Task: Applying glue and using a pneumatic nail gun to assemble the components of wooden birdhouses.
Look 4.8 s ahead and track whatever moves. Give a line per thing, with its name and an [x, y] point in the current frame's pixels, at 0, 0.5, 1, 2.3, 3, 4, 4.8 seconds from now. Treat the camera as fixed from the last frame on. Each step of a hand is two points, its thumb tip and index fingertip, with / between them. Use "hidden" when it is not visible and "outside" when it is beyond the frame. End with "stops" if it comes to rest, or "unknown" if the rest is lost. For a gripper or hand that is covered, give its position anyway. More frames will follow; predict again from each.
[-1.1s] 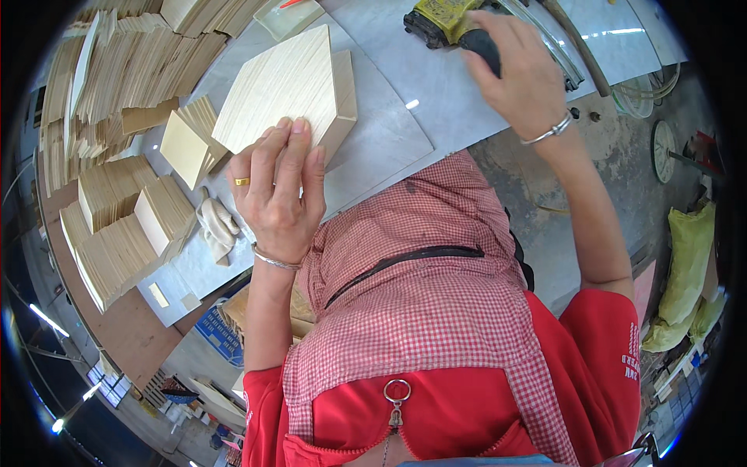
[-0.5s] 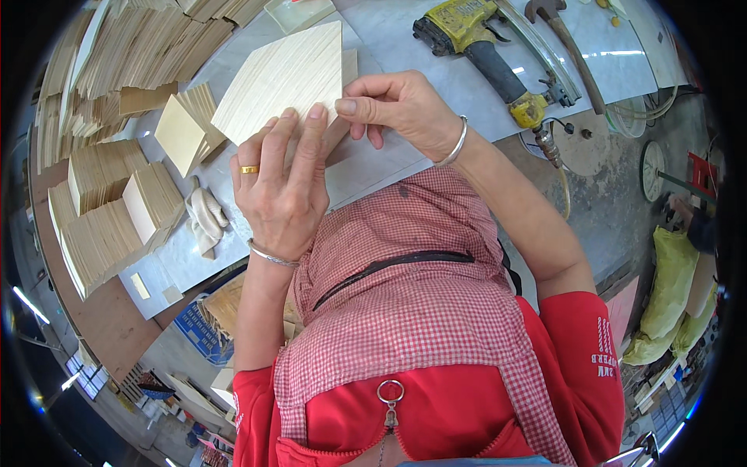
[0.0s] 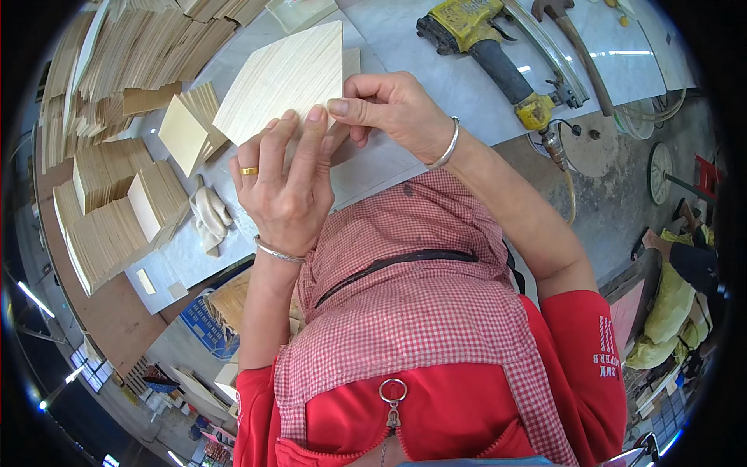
wooden birdhouse body with pentagonal panel: [289, 84] [288, 87] [288, 86] [280, 99] [269, 101] [350, 120] [210, 403]
yellow pneumatic nail gun: [484, 47] [484, 47] [508, 32] [412, 102] [354, 136] [508, 49] [467, 47]
left hand: [320, 143]/[321, 111] [325, 141]/[323, 110] [337, 138]/[328, 109] [285, 150]/[293, 108] [280, 152]/[282, 109] [376, 75]/[387, 42] [226, 418]/[224, 413]
right hand: [327, 108]/[344, 128] [418, 70]/[422, 55] [519, 77]/[534, 45] [418, 227]/[442, 161] [383, 256]/[405, 192] [518, 81]/[522, 25] [434, 30]/[433, 6]

